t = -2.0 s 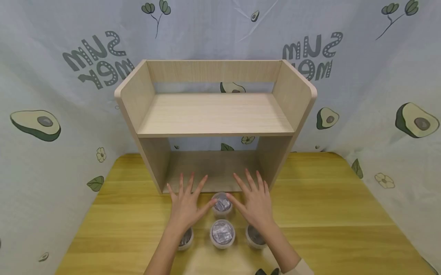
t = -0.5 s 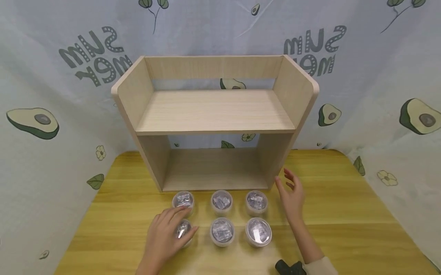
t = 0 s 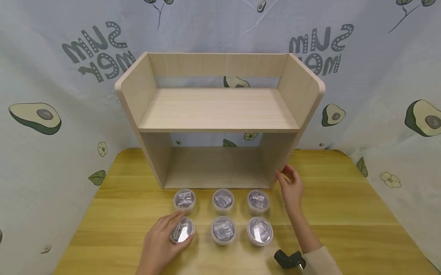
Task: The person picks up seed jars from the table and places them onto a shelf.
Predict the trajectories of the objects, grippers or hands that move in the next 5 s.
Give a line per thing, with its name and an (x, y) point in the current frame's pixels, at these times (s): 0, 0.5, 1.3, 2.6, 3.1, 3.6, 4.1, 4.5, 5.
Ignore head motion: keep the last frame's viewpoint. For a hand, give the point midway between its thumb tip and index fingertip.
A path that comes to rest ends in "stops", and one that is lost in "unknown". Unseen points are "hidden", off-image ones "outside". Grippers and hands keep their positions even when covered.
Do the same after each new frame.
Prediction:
clear seed jar with purple label: (183, 231) (183, 232) (184, 231) (184, 223) (186, 215) (183, 202) (180, 193) (176, 178) (177, 155)
left hand: (196, 226) (196, 230) (197, 229) (199, 221) (201, 214) (198, 202) (195, 193) (191, 177) (192, 153)

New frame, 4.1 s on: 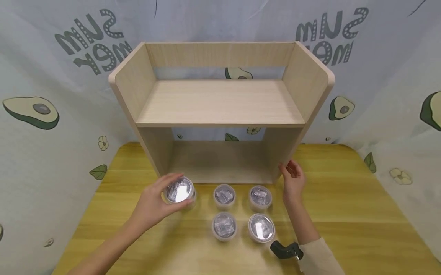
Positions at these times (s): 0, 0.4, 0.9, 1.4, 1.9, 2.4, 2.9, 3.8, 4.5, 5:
clear seed jar with purple label: (179, 191) (174, 176) (175, 152) (172, 120) (169, 99) stops
left hand: (194, 190) (190, 175) (191, 150) (188, 111) (186, 87) (184, 81) (184, 74) (188, 63) (201, 115) (215, 150)

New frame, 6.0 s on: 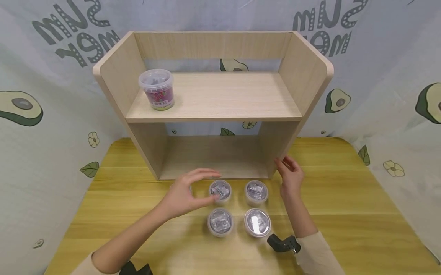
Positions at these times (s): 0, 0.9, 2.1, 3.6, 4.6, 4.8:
left hand: (228, 190) (239, 223) (235, 227) stops

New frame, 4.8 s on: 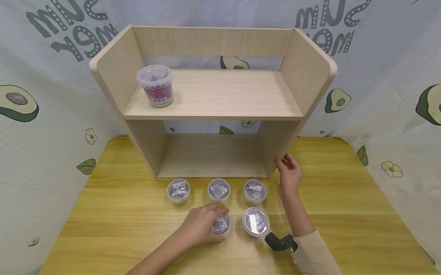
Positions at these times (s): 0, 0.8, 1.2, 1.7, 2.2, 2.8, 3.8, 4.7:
clear seed jar with purple label: (220, 223) (217, 214) (219, 214) (216, 195) (217, 191) (217, 180) (218, 152) (210, 94)
left hand: (233, 227) (233, 218) (235, 218) (233, 202) (236, 197) (235, 186) (237, 156) (229, 89)

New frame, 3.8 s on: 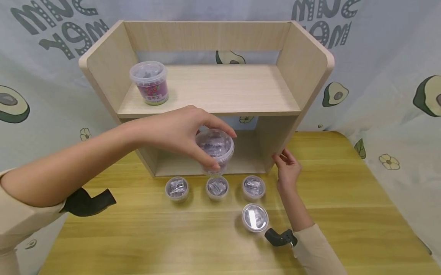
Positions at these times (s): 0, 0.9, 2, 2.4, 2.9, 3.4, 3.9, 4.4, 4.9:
clear seed jar with purple label: (215, 150) (203, 91) (201, 83) stops
left hand: (234, 153) (224, 85) (225, 75) (229, 54) (241, 55) (259, 116) (274, 183) (270, 189) (270, 218)

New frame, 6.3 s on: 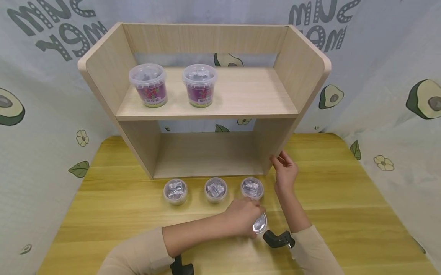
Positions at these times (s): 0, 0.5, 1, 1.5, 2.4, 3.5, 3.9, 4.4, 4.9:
clear seed jar with purple label: (255, 221) (255, 221) (255, 221) (255, 221) (255, 221) (249, 177) (251, 163) (253, 134) (253, 118)
left hand: (268, 227) (268, 227) (267, 226) (267, 226) (269, 228) (264, 183) (266, 168) (270, 138) (269, 119)

